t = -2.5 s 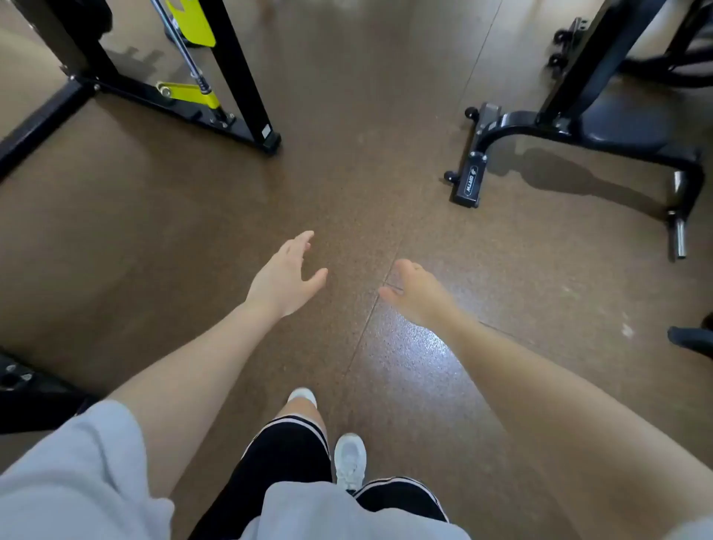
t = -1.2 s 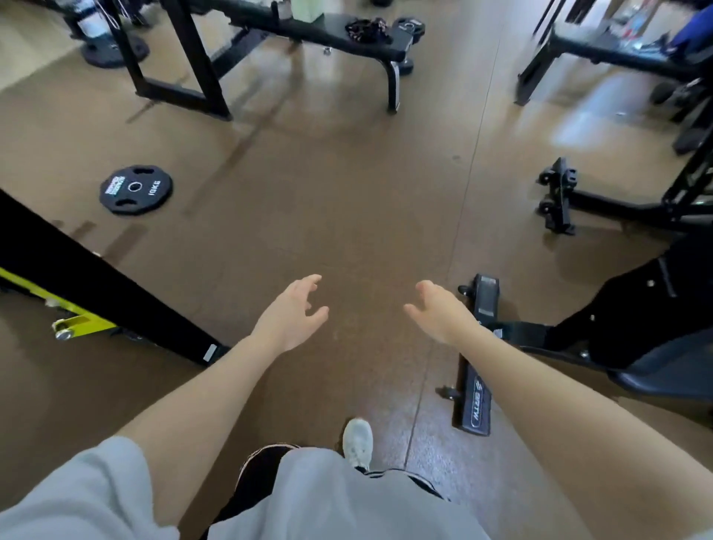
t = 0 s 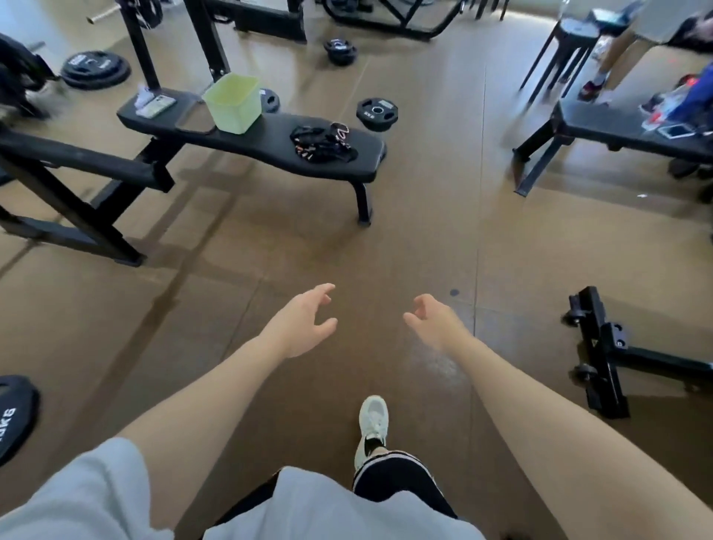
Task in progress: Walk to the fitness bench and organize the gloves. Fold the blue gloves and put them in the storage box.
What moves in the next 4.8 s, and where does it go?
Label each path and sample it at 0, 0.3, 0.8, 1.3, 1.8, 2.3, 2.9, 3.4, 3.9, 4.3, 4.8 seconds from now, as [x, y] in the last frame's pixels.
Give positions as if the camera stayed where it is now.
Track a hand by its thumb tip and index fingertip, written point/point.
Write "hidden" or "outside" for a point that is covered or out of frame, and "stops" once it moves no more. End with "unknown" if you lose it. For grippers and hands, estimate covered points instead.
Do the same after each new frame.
gray fingerless glove: hidden hidden hidden [310, 133] [310, 133] [310, 133] [306, 127] [302, 92] [303, 125] [304, 128] [297, 124]
left hand: [334, 318]/[332, 283] [302, 210]/[293, 189] [249, 110]/[241, 98] [294, 74]/[294, 69] [290, 67]/[291, 71] [307, 103]/[309, 106] [302, 126]/[301, 130] [301, 95]/[302, 89] [299, 130]/[305, 129] [305, 136]/[306, 121] [297, 125]/[295, 125]
right hand: [405, 312]/[415, 302] [379, 207]/[386, 202] [305, 124]/[308, 126] [329, 80]/[338, 87] [329, 79]/[332, 86] [329, 105]/[332, 114] [312, 126]/[315, 127] [314, 112]/[313, 115] [321, 126]/[322, 128] [311, 131]/[319, 127] [312, 131]/[314, 130]

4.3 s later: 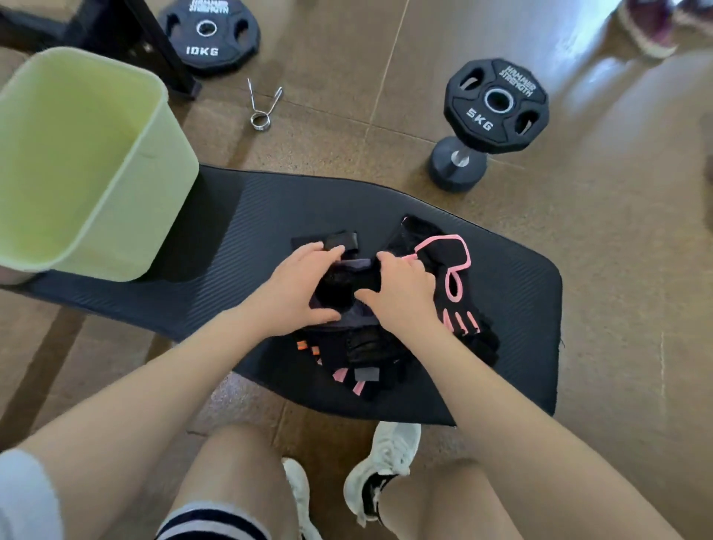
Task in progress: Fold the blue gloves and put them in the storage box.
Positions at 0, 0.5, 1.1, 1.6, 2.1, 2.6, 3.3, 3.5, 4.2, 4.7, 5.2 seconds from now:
gray fingerless glove: [336, 285] [313, 300] [303, 303] stops
black glove with orange tabs: [370, 343] [370, 343] [405, 322] [383, 332] [408, 348] [396, 343] [411, 406] stops
blue fingerless glove: hidden hidden hidden hidden hidden hidden [382, 331] [374, 331] [431, 337] [416, 356] [337, 343]
blue fingerless glove: hidden hidden hidden hidden hidden hidden hidden hidden [449, 345] [452, 314] [431, 331]
pink fingerless glove: hidden hidden hidden hidden [346, 332] [348, 318] [350, 306] [361, 320] [365, 341] [374, 340] [383, 340]
left hand: [339, 313]/[339, 245] [312, 282]/[305, 281] [389, 376]/[387, 299] [355, 366]/[377, 295] [316, 309]/[330, 295] [319, 301]/[318, 297] [345, 307]/[347, 303] [354, 336]/[354, 321] [353, 310]/[365, 302] [401, 351]/[399, 338] [362, 318]/[363, 316]
right hand: [357, 288]/[378, 256] [362, 288]/[364, 274] [495, 294]/[480, 279] [396, 357]/[389, 314] [427, 297]/[423, 290] [400, 321]/[408, 301] [386, 380]/[391, 350] [384, 371]/[379, 352] [441, 285]/[435, 300] [488, 289]/[480, 296] [445, 298]/[445, 273]

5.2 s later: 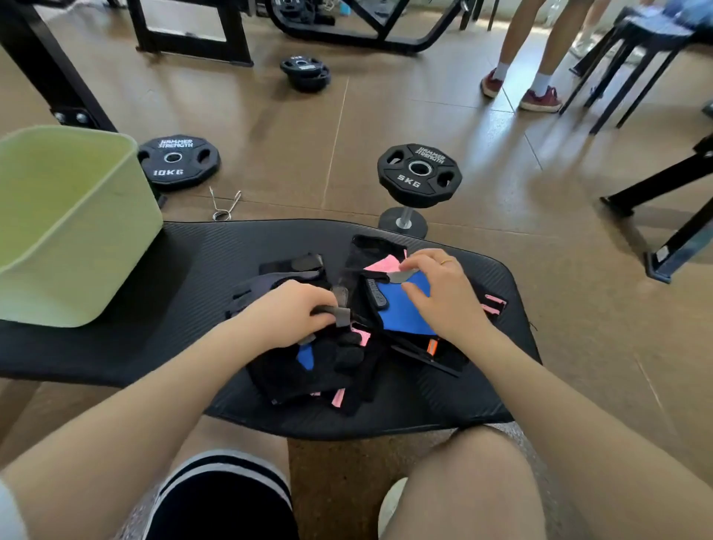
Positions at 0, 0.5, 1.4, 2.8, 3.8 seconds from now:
blue fingerless glove: [312, 351] [310, 341] [303, 367] [321, 334] [327, 341]
blue fingerless glove: [401, 304] [413, 295] [413, 295] [413, 295] [411, 310]
left hand: [334, 315]/[335, 316] [280, 343]/[278, 315] [308, 308]/[317, 289] [340, 358]/[329, 306] [352, 313]/[351, 279]
right hand: [409, 282]/[403, 262] [341, 364]/[343, 334] [360, 296]/[361, 306] [356, 332]/[347, 316] [390, 278]/[384, 262]

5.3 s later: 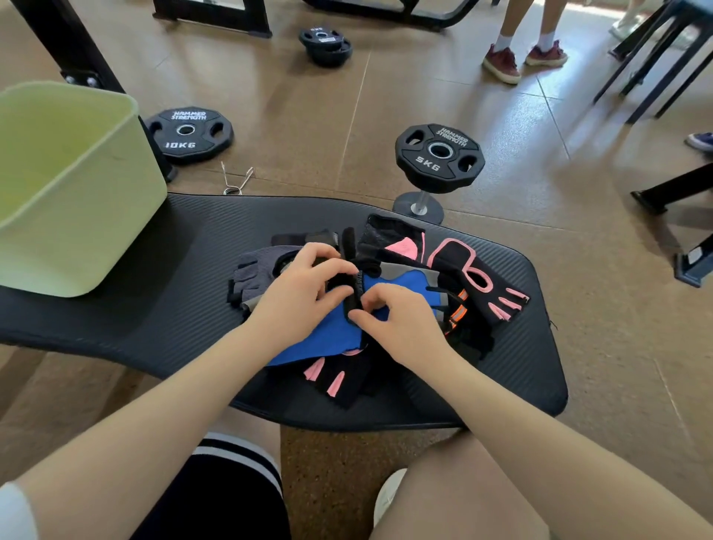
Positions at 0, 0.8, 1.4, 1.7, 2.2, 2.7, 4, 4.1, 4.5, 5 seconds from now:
blue fingerless glove: [321, 332] [308, 335] [306, 335] [309, 341] [309, 346] [308, 346] [296, 247] [269, 148] outside outside
blue fingerless glove: [407, 292] [394, 333] [388, 337] [391, 339] [389, 349] [394, 320] [388, 240] [380, 130] outside outside
left hand: [346, 287]/[354, 269] [339, 271]/[344, 282] [339, 280]/[345, 275] [346, 303]/[342, 269] [331, 316]/[344, 291] [340, 318]/[348, 289] [312, 253]/[278, 219] [299, 175]/[277, 184] outside outside
right hand: [348, 310]/[358, 301] [358, 285]/[348, 282] [348, 287]/[364, 268] [357, 283]/[350, 277] [357, 318]/[356, 305] [354, 359]/[354, 320] [352, 253]/[351, 223] [344, 178]/[341, 127] outside/[104, 25] [48, 75]/[50, 76]

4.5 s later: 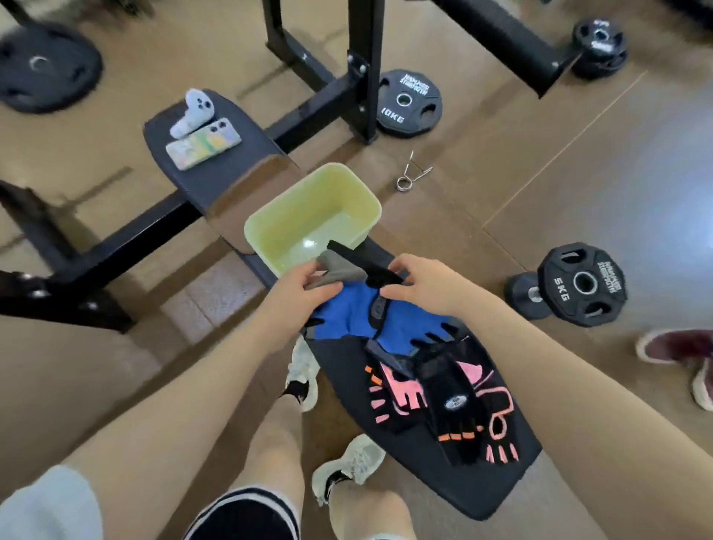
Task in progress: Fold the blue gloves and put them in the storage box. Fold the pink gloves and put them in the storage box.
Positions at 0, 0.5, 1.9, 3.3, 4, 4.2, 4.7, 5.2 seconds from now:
black glove with orange tabs: [453, 403] [453, 403] [453, 403] [454, 402] [441, 442] stops
black glove with orange tabs: [374, 376] [374, 376] [374, 376] hidden [337, 361] [341, 365] [349, 374] [349, 374]
blue fingerless glove: [343, 303] [286, 209] [313, 239] hidden hidden hidden hidden hidden
blue fingerless glove: [412, 321] [332, 195] [345, 213] hidden hidden hidden hidden hidden
pink fingerless glove: [403, 387] [403, 387] [403, 387] [412, 388] [371, 367] [376, 372] [376, 363] [382, 350]
black glove with pink trim: [388, 410] [388, 410] [388, 410] [388, 410] [381, 398] [383, 388] [430, 392] [424, 396]
left hand: [342, 284]/[345, 270] [281, 208]/[276, 199] [366, 285]/[369, 287] [397, 383]/[398, 370] [354, 358]/[373, 353] [363, 363]/[363, 357] [384, 341]/[377, 342] [395, 375]/[399, 358]
right hand: [379, 288]/[386, 275] [348, 195]/[348, 185] [437, 320]/[427, 321] [461, 392]/[457, 377] [409, 421]/[390, 399] [396, 406]/[396, 388] [453, 388]/[447, 383] [436, 387]/[436, 376]

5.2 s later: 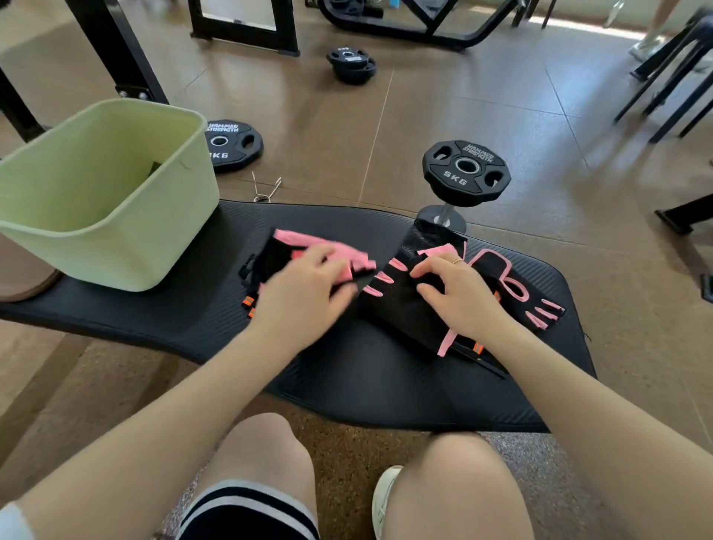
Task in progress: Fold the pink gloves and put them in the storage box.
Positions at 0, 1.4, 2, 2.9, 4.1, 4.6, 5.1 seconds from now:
pink fingerless glove: [312, 256] [420, 322] [538, 370] [476, 338] [459, 314] [394, 283] [394, 283]
black glove with pink trim: [414, 303] [458, 322] [424, 315] [381, 354] [367, 346] [373, 360] [407, 361]
black glove with pink trim: [515, 289] [515, 289] [515, 289] [515, 289] [515, 289] [522, 298] [533, 285]
left hand: [356, 287]/[348, 272] [393, 314]/[416, 305] [397, 343]/[421, 310] [399, 360]/[406, 303] [375, 329]/[377, 321] [385, 339]/[383, 336] [417, 338]/[408, 341]
right hand: [420, 283]/[410, 273] [423, 287]/[403, 247] [509, 330]/[493, 316] [448, 306]/[438, 298] [463, 259]/[464, 266] [478, 264]/[468, 257] [550, 266]/[537, 249]

